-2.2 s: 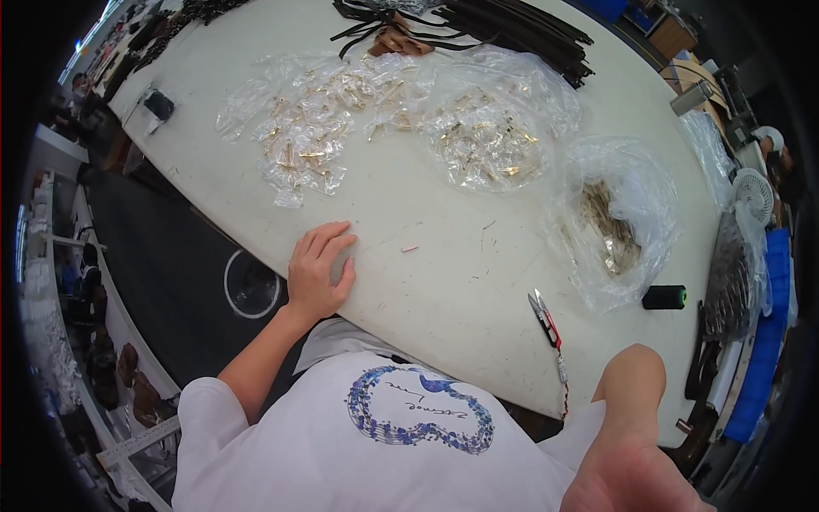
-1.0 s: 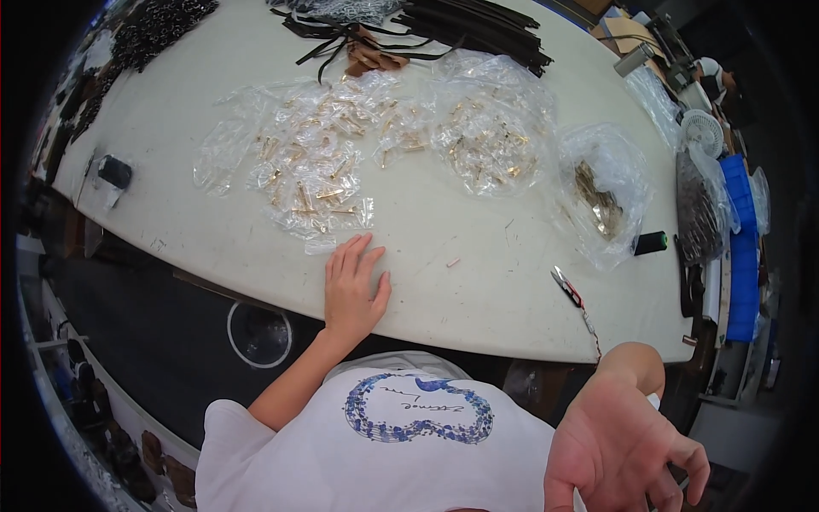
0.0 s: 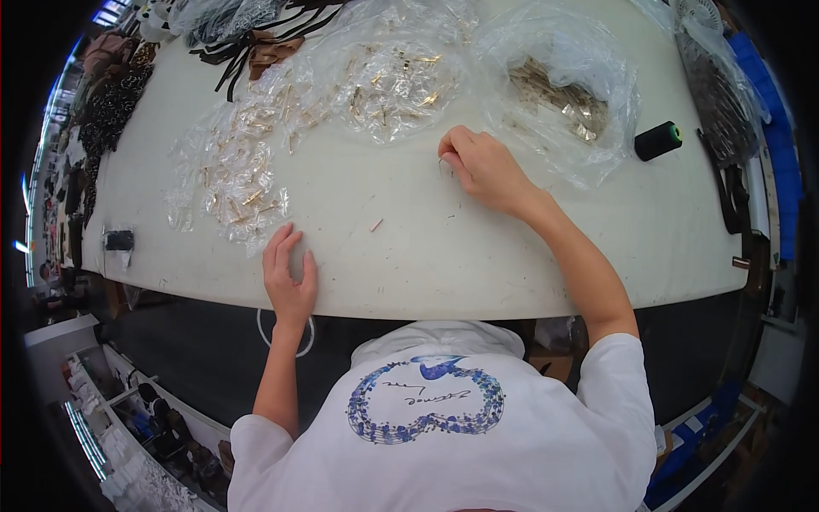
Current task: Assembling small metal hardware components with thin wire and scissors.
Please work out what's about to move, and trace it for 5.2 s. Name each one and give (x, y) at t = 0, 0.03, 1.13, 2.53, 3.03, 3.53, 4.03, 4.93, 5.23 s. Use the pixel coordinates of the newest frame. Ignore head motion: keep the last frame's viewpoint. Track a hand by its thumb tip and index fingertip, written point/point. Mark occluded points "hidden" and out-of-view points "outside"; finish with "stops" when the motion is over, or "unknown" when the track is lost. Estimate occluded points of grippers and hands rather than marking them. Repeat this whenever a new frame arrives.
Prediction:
thin sewing needle: (443, 159) (441, 160) (418, 171) (353, 199) (365, 214) (368, 219) (365, 230) (360, 231) (382, 192)
short dark thread scrap: (440, 164) (439, 164) (418, 169) (348, 186) (359, 199) (364, 206) (358, 225) hidden hidden
left hand: (304, 256)/(298, 237) (304, 254)/(298, 235) (407, 174)/(414, 172) (343, 198)/(347, 190) (336, 217)/(341, 210) (356, 218)/(360, 209) (349, 231)/(352, 225) (205, 333)/(195, 329) (188, 325)/(175, 304)
right hand: (447, 159)/(450, 156) (447, 160)/(450, 157) (418, 169)/(419, 166) (360, 204)/(365, 202) (370, 219)/(373, 217) (374, 223)/(377, 221) (372, 235)/(374, 233) (371, 236)/(373, 234) (397, 200)/(395, 197)

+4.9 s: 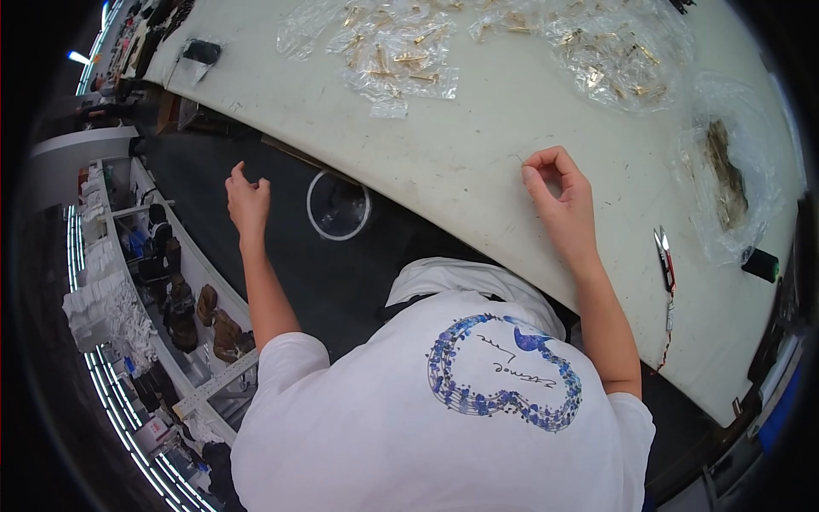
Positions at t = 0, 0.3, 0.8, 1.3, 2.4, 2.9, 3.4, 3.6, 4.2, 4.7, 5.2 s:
thin sewing needle: (521, 160) (566, 139) (624, 199) hidden hidden hidden hidden hidden hidden hidden hidden
long black thread: hidden hidden hidden (765, 261) hidden (792, 314) (761, 352) (733, 377) (706, 333) (636, 259) (617, 235)
left hand: (261, 178)/(251, 169) (388, 150)/(416, 92) (655, 507)/outside (548, 142)/(562, 121) (524, 162)/(536, 156) (563, 172)/(576, 161) (546, 123)/(564, 103) (667, 189)/(689, 171) (641, 223)/(645, 214) (558, 175)/(554, 177) (549, 170)/(550, 169)
right hand: (530, 173)/(532, 172) (576, 156)/(573, 151) (633, 216)/(630, 211) (755, 266)/(761, 264) unknown

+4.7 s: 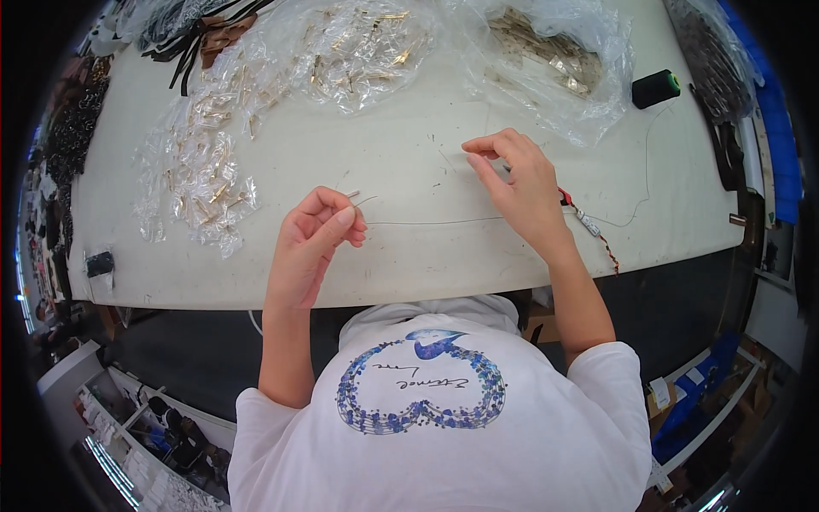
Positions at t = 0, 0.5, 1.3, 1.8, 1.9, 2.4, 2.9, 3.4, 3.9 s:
long black thread: (486, 219) (447, 215) (452, 210) (539, 205) (546, 205) (577, 205) (547, 207) (577, 207) (576, 206)
left hand: (353, 214)/(353, 217) (344, 215)/(348, 212) (360, 195)/(362, 188) (379, 189)/(377, 181) (385, 192)/(382, 181) (398, 199)/(399, 188) (411, 197)/(411, 189) (403, 197)/(402, 186) (398, 193)/(399, 182)
right hand: (475, 160)/(476, 153) (452, 162)/(459, 162) (453, 161)/(459, 162) (437, 194)/(430, 180) (435, 197)/(423, 176) (440, 189)/(433, 175) (429, 191)/(431, 177) (440, 196)/(432, 178) (431, 199)/(427, 186)

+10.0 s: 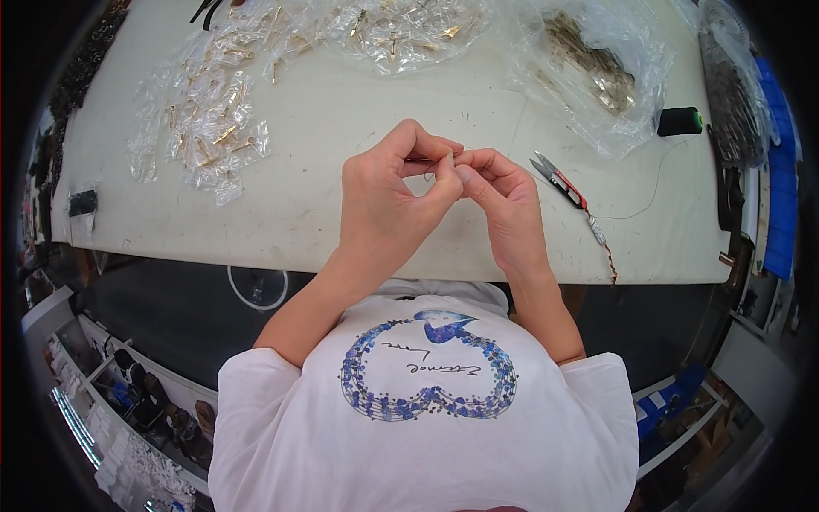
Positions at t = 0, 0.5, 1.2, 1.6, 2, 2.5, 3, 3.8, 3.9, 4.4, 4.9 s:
left hand: (452, 159)/(442, 160) (451, 161)/(442, 162) (449, 160)/(442, 161) (449, 161)/(439, 161) (448, 161)/(439, 162) (448, 160)/(439, 164) (446, 162)/(440, 162) (446, 162)/(439, 162) (446, 161)/(439, 161) (437, 161)/(436, 157) (454, 180)/(452, 173)
right hand: (460, 171)/(450, 165) (460, 171)/(450, 166) (458, 170)/(448, 165) (457, 170)/(447, 165) (457, 170)/(447, 165) (456, 170)/(446, 165) (456, 170)/(446, 165) (455, 170)/(445, 165) (455, 170)/(445, 165) (474, 163)/(465, 156) (470, 179)/(468, 166)

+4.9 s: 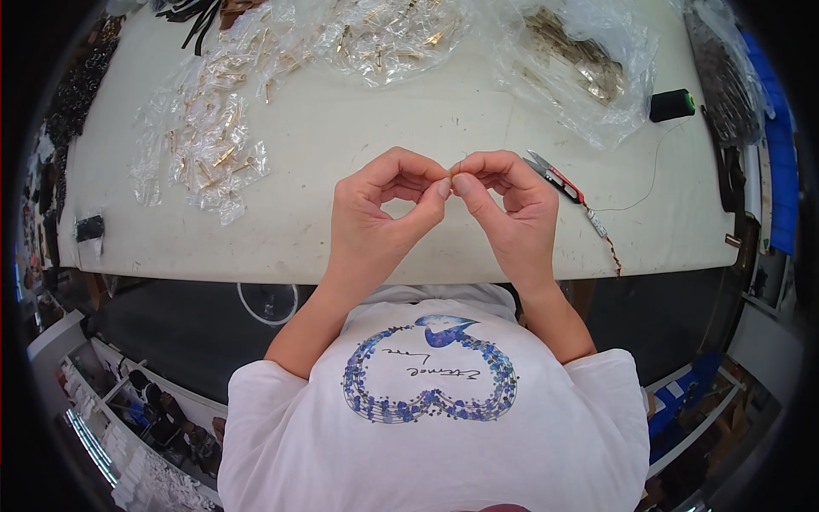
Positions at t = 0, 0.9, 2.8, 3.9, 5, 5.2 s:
left hand: (445, 186)/(443, 178) (438, 172)/(439, 158) (438, 164)/(434, 159) stops

